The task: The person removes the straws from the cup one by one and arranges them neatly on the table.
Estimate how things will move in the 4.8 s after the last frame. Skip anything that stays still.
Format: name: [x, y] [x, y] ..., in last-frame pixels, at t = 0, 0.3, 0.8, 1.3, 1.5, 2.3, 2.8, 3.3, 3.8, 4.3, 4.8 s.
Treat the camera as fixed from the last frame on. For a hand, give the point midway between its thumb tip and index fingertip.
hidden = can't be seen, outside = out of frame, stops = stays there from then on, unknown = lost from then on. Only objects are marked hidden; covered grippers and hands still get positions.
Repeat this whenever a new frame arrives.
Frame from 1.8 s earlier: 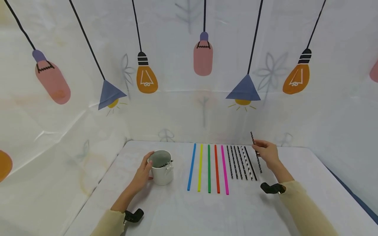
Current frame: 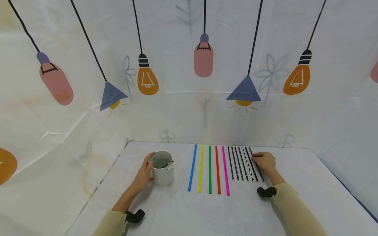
black paper straw with bold white markings: hidden hidden hidden hidden hidden hidden [168, 165] [166, 166] [167, 166] [173, 159] [222, 141]

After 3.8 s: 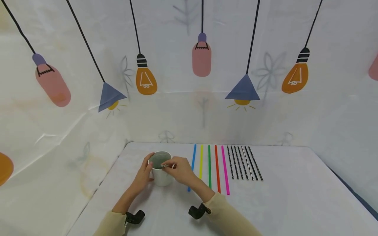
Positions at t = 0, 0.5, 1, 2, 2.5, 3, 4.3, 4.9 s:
black paper straw with bold white markings: [166, 166] [172, 159] [221, 140] [255, 146] [261, 153] [263, 160] [261, 166] [260, 165]
right hand: [161, 170] [175, 157] [229, 133] [255, 138] [261, 145] [262, 153] [261, 161] [261, 162]

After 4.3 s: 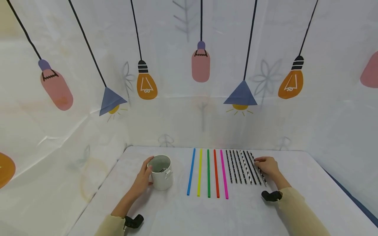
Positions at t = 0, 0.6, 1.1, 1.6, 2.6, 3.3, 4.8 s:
right hand: [259, 164] [259, 165] [260, 165] [260, 165] [235, 149] [172, 166] [225, 134]

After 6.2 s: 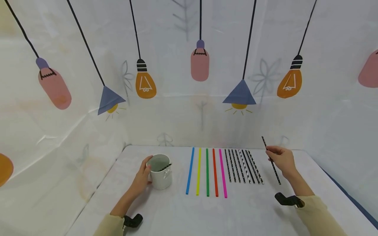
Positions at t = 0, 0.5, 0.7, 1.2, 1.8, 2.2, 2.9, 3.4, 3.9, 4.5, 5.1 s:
black speckled paper straw: [271, 161] [266, 164] [264, 165] [262, 166] [260, 166] stops
right hand: [269, 151] [265, 155] [263, 156] [261, 159] [259, 159] [259, 159] [259, 160] [259, 160] [259, 160] [229, 145] [180, 159]

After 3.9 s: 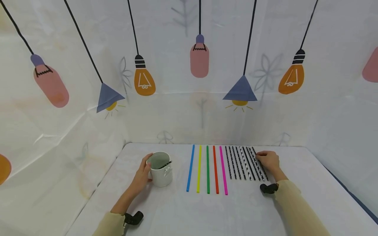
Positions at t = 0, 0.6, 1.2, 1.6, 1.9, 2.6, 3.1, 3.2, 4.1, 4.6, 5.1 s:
black paper straw with sparse white marks: [164, 166] [164, 166] [164, 166] [164, 165] [163, 166] [163, 167] [165, 165] [166, 164] [247, 145] [269, 139] [273, 146]
right hand: [260, 157] [229, 142] [179, 157] [166, 167] [162, 168] [158, 169] [166, 166] [168, 164] [247, 130] [271, 125] [272, 136]

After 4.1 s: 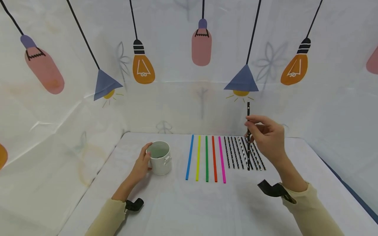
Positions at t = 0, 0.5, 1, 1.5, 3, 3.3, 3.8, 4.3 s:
black paper straw with sparse white marks: [249, 136] [270, 131] [272, 137] [270, 146] [262, 154] stops
right hand: [249, 122] [273, 117] [273, 128] [270, 137] [262, 147] stops

